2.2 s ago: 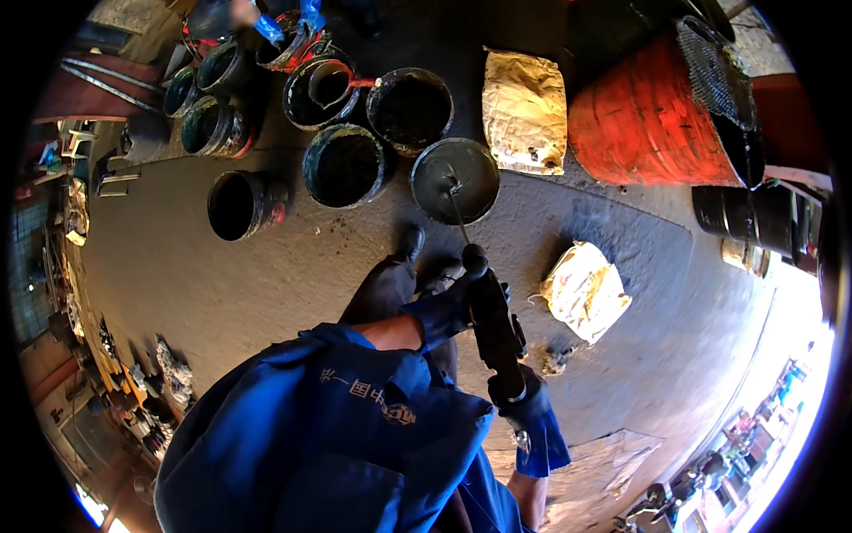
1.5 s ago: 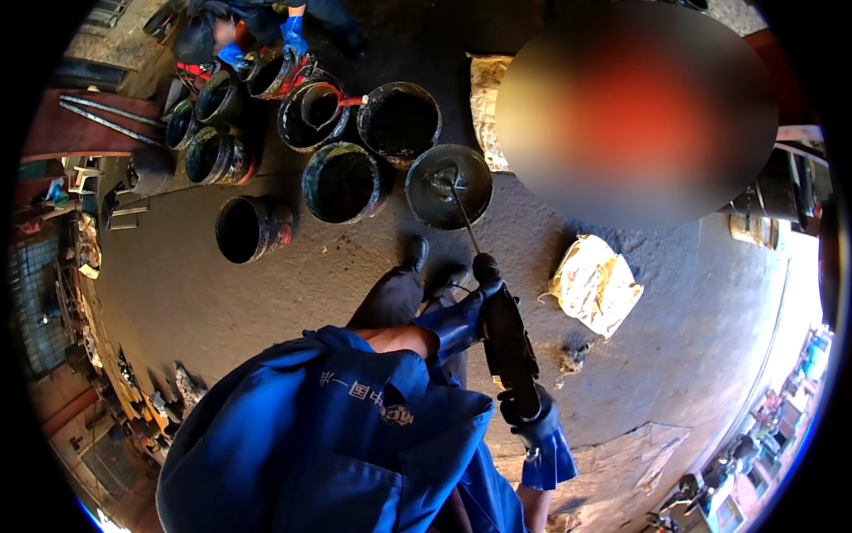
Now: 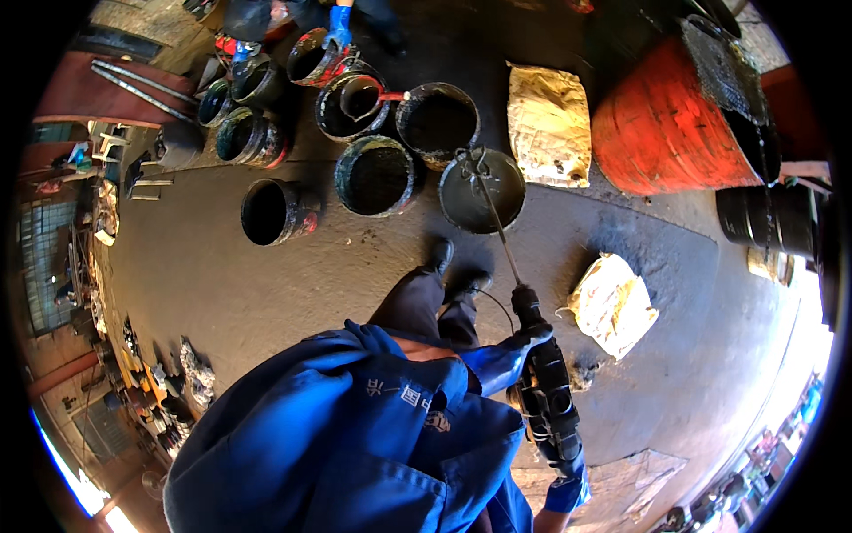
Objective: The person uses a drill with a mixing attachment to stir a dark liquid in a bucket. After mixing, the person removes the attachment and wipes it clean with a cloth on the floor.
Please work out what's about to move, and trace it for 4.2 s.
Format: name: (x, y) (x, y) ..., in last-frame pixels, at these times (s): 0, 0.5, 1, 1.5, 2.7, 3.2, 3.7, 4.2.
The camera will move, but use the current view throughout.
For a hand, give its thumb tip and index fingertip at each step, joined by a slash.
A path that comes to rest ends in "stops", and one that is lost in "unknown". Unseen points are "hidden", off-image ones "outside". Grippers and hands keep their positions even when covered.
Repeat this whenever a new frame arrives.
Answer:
black power drill with mixing paddle: (543, 373) (500, 321) (410, 244) (370, 223) (362, 219) (365, 229) (369, 218) (364, 213)
left hand: (544, 334)/(553, 348) (480, 270)/(493, 280) (392, 216)/(412, 220) (358, 197)/(357, 215) (347, 198)/(352, 219) (353, 206)/(356, 217) (357, 193)/(359, 209) (351, 192)/(353, 209)
right hand: (543, 458)/(548, 442) (522, 395)/(523, 373) (413, 295)/(425, 285) (368, 256)/(380, 252) (364, 257)/(379, 253) (365, 255)/(377, 252) (372, 246)/(383, 248) (360, 243)/(375, 241)

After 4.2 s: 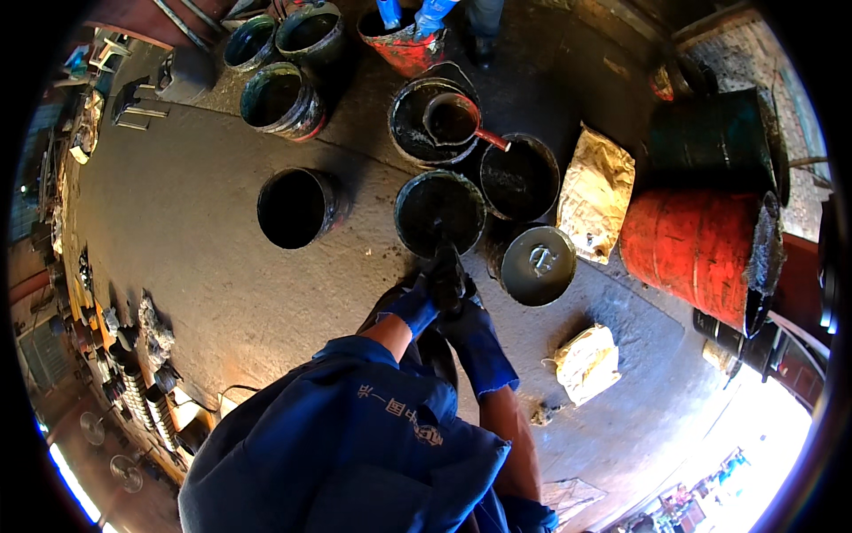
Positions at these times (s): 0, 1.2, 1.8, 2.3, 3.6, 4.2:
left hand: (440, 254)/(436, 271) (431, 255)/(430, 277) (431, 249)/(427, 272) (425, 256)/(423, 274) (418, 261)/(419, 280) (430, 255)/(426, 270)
right hand: (439, 312)/(448, 308) (425, 323)/(442, 305) (423, 319)/(433, 301) (424, 319)/(437, 300) stops

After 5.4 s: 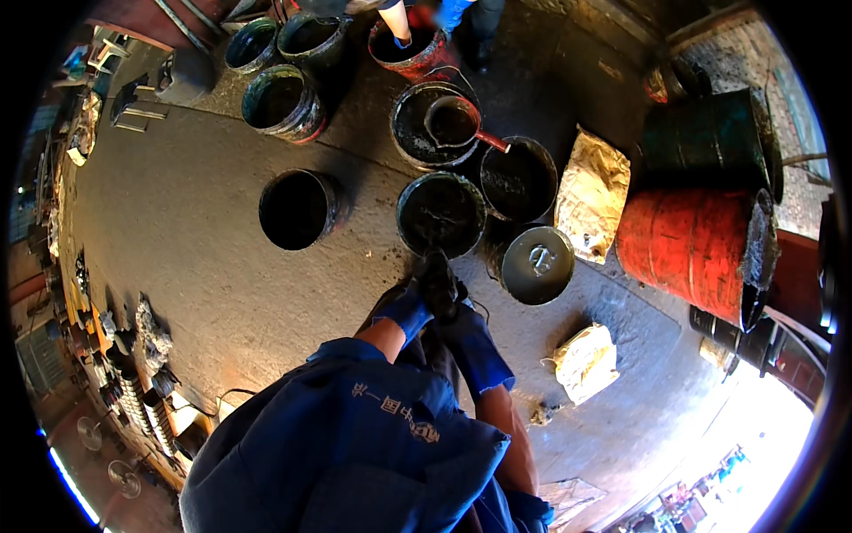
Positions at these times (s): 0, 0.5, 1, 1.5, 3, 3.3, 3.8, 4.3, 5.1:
left hand: (429, 261)/(424, 280) (423, 276)/(420, 285) (424, 271)/(427, 280) (437, 259)/(435, 279) (440, 270)/(436, 281) (439, 271)/(435, 281) (440, 271)/(437, 280) (436, 268)/(435, 278) (449, 267)/(443, 275)

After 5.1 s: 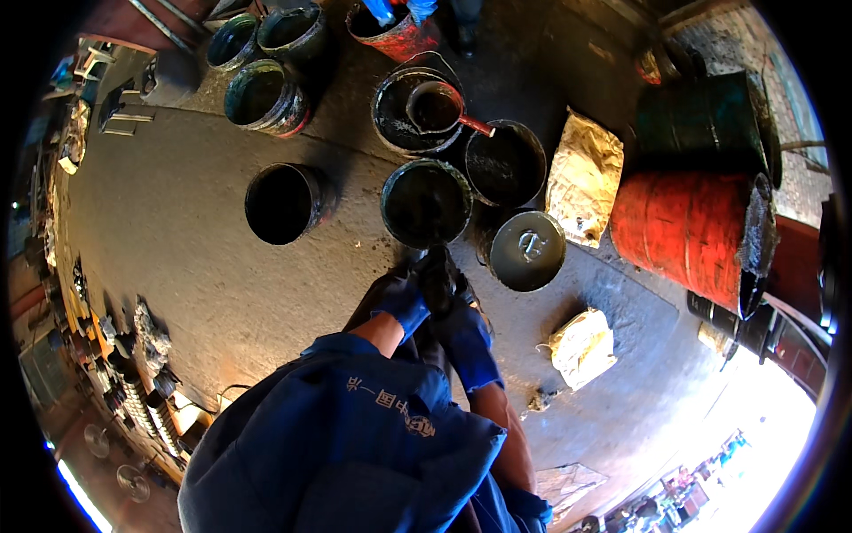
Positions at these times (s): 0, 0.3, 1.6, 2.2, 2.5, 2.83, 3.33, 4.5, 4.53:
black power drill with mixing paddle: (437, 280) (445, 278) (441, 272) (434, 263) (433, 263) (433, 261) (420, 263) stops
left hand: (435, 257)/(429, 265) (442, 255)/(434, 265) (440, 239)/(437, 246) (425, 244)/(428, 248) (428, 238)/(427, 246) (429, 232)/(423, 247) (417, 238)/(412, 248) (404, 243)/(405, 256) (407, 241)/(405, 260)
right hand: (435, 307)/(446, 304) (439, 309)/(451, 307) (433, 304)/(444, 292) (427, 304)/(440, 293) (425, 301)/(438, 290) (425, 301)/(438, 289) (418, 307)/(427, 296) (406, 307)/(416, 299) (408, 307)/(419, 299)

